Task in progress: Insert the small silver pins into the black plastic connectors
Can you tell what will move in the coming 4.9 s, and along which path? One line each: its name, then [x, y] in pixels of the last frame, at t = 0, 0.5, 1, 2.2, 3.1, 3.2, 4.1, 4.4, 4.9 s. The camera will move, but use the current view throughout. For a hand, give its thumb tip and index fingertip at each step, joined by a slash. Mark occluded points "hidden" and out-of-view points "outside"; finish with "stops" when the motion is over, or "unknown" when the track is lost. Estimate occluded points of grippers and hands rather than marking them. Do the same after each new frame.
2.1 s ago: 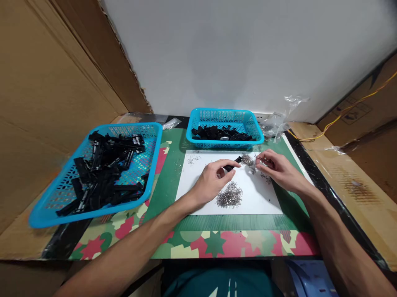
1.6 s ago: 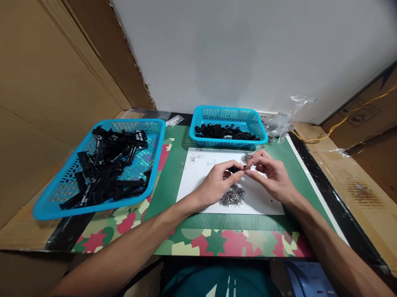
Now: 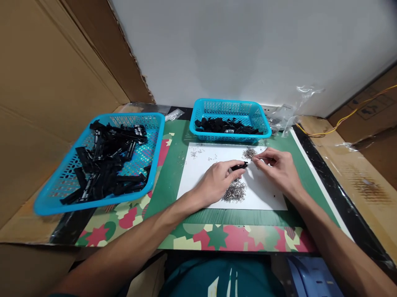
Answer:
black plastic connector: [239, 166] [240, 171] [240, 169] [241, 170] [240, 169] [241, 169] [221, 145] [224, 148] [224, 147]
thin metal pick tool: [259, 158] [255, 164] [254, 164] [258, 155] [258, 153] [257, 154] [238, 172] [236, 176] [240, 175]
left hand: [245, 170]/[246, 163] [246, 178]/[249, 170] [243, 175]/[249, 169] [245, 178]/[247, 169] [243, 176]/[247, 168] [240, 176]/[248, 168] [229, 146]/[228, 144] [230, 147]/[231, 148] [229, 147]/[230, 148]
right hand: [254, 159]/[252, 161] [252, 166]/[250, 169] [250, 165]/[248, 167] [258, 156]/[250, 153] [247, 155]/[252, 160] [247, 156]/[253, 162] [243, 169]/[239, 171] [240, 175]/[237, 175] [242, 174]/[243, 179]

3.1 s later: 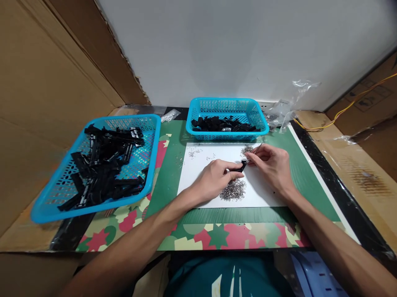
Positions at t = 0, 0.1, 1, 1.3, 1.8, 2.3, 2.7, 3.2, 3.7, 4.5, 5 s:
black plastic connector: [239, 167] [239, 168] [218, 144] [221, 148] [221, 146] [223, 148] [224, 146] [225, 144] [236, 151] [237, 152] [240, 153]
thin metal pick tool: [256, 151] [255, 151] [236, 170] [235, 175] [239, 174] [240, 173] [239, 175] hidden hidden [260, 166] [261, 171]
left hand: [242, 175]/[246, 166] [239, 174]/[246, 166] [226, 145]/[226, 143] [227, 146]/[228, 148] [226, 146]/[227, 148] [228, 147]/[229, 148] [228, 147]/[230, 147] [229, 148]/[233, 147] [244, 168]/[241, 164] [239, 163]/[240, 165] [239, 165]/[238, 160]
right hand: [245, 153]/[250, 159] [245, 154]/[251, 160] [241, 167]/[238, 170] [239, 174]/[236, 174] [241, 173]/[242, 178] [241, 173]/[243, 178] [240, 175]/[243, 182] [242, 171]/[244, 176] [245, 156]/[246, 161] [243, 162]/[241, 163] [251, 163]/[249, 166]

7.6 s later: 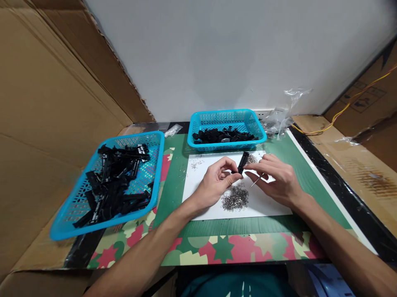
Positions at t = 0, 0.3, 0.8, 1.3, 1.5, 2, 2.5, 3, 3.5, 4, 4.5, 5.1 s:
black plastic connector: [243, 163] [240, 163] [252, 174] [250, 171] [251, 171] [235, 162] [241, 164] [239, 160] [236, 159] [243, 162] [243, 162] [245, 165]
thin metal pick tool: [256, 181] [261, 170] [265, 167] [268, 164] [270, 163] [279, 180] [266, 193] [266, 194] stops
left hand: [246, 175]/[236, 172] [242, 175]/[234, 168] [250, 186]/[238, 183] [242, 171]/[230, 177] [242, 169]/[231, 179] [235, 160]/[232, 162] [244, 169]/[239, 175] [243, 168]/[240, 174] [239, 169]/[228, 148] [242, 174]/[243, 161] [241, 174]/[245, 160] [242, 176]/[248, 162]
right hand: [250, 172]/[246, 171] [251, 165]/[249, 166] [249, 170]/[244, 172] [248, 178]/[262, 182] [247, 176]/[249, 177] [256, 166]/[252, 168] [252, 174]/[243, 179] [244, 171]/[243, 173] [251, 172]/[248, 176] [249, 176]/[244, 178] [249, 175]/[246, 178] [255, 173]/[245, 177]

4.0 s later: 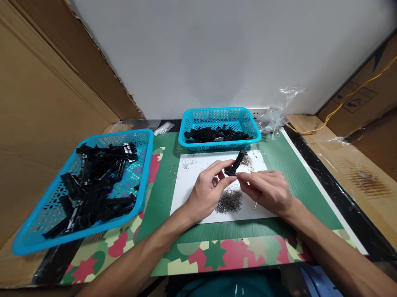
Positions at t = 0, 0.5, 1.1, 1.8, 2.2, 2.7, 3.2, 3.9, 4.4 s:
black plastic connector: [236, 163] [236, 164] [239, 167] [242, 168] [232, 174] [235, 175] [233, 179] [232, 176] hidden
thin metal pick tool: [257, 201] [256, 201] [259, 200] [268, 189] [260, 176] [252, 164] [242, 163] [241, 173] [252, 154]
left hand: [236, 176]/[236, 163] [235, 177]/[238, 162] [235, 179]/[242, 163] [237, 171]/[244, 175] [234, 177]/[234, 171] [232, 180]/[233, 176] [232, 181]/[234, 180] [229, 180]/[232, 176] [227, 123]/[229, 120]
right hand: [242, 178]/[238, 181] [242, 178]/[239, 180] [248, 176]/[239, 179] [244, 174]/[239, 178] [240, 174]/[237, 175] [249, 169]/[237, 169] [233, 171]/[237, 169] [236, 168]/[238, 166] [253, 155]/[252, 154]

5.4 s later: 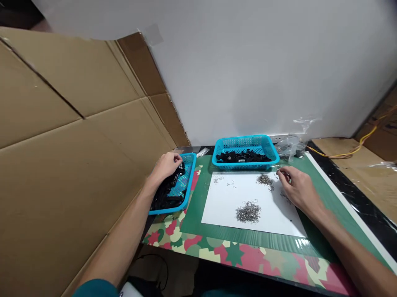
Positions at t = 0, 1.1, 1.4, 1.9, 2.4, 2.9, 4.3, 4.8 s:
black plastic connector: hidden [174, 147] [204, 146] [245, 174] [245, 171] [246, 173] [251, 180] [251, 177]
left hand: [181, 160]/[183, 163] [177, 147]/[177, 147] [207, 150]/[207, 142] [248, 178]/[249, 170] [250, 178]/[250, 179] [248, 181]/[254, 183] [256, 189]/[258, 190] [254, 185]/[256, 190]
right hand: [279, 172]/[277, 176] [276, 182]/[275, 186] [275, 179]/[274, 183] [272, 178]/[273, 183] [275, 180]/[279, 184] [272, 176]/[275, 178] [259, 178]/[263, 181] [254, 183]/[258, 187]

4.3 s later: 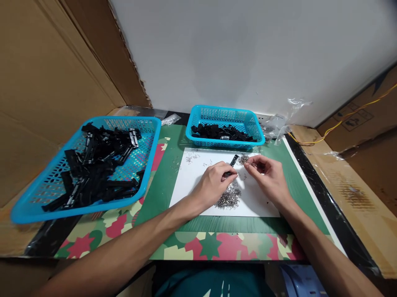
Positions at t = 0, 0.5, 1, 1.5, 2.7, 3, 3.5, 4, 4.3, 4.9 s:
black plastic connector: [231, 164] [233, 162] [234, 161] [232, 171] [236, 174] [236, 174] [235, 174] [236, 174] [236, 174] [216, 149]
thin metal pick tool: hidden hidden hidden hidden [249, 172] [249, 171] [251, 162] [254, 164] [252, 165] hidden
left hand: [237, 176]/[237, 176] [237, 172]/[238, 177] [235, 170]/[239, 165] [234, 175]/[236, 176] [238, 180]/[233, 186] [236, 178]/[232, 184] [236, 180]/[233, 186] [235, 179]/[232, 184] [238, 174]/[231, 181] [219, 148]/[216, 152]
right hand: [244, 164]/[246, 167] [238, 170]/[240, 173] [246, 168]/[247, 170] [249, 170]/[247, 172] [243, 175]/[242, 178] [248, 171]/[241, 172] [248, 161]/[250, 164] [242, 162]/[247, 168] [241, 163]/[248, 169] [252, 157]/[250, 162]

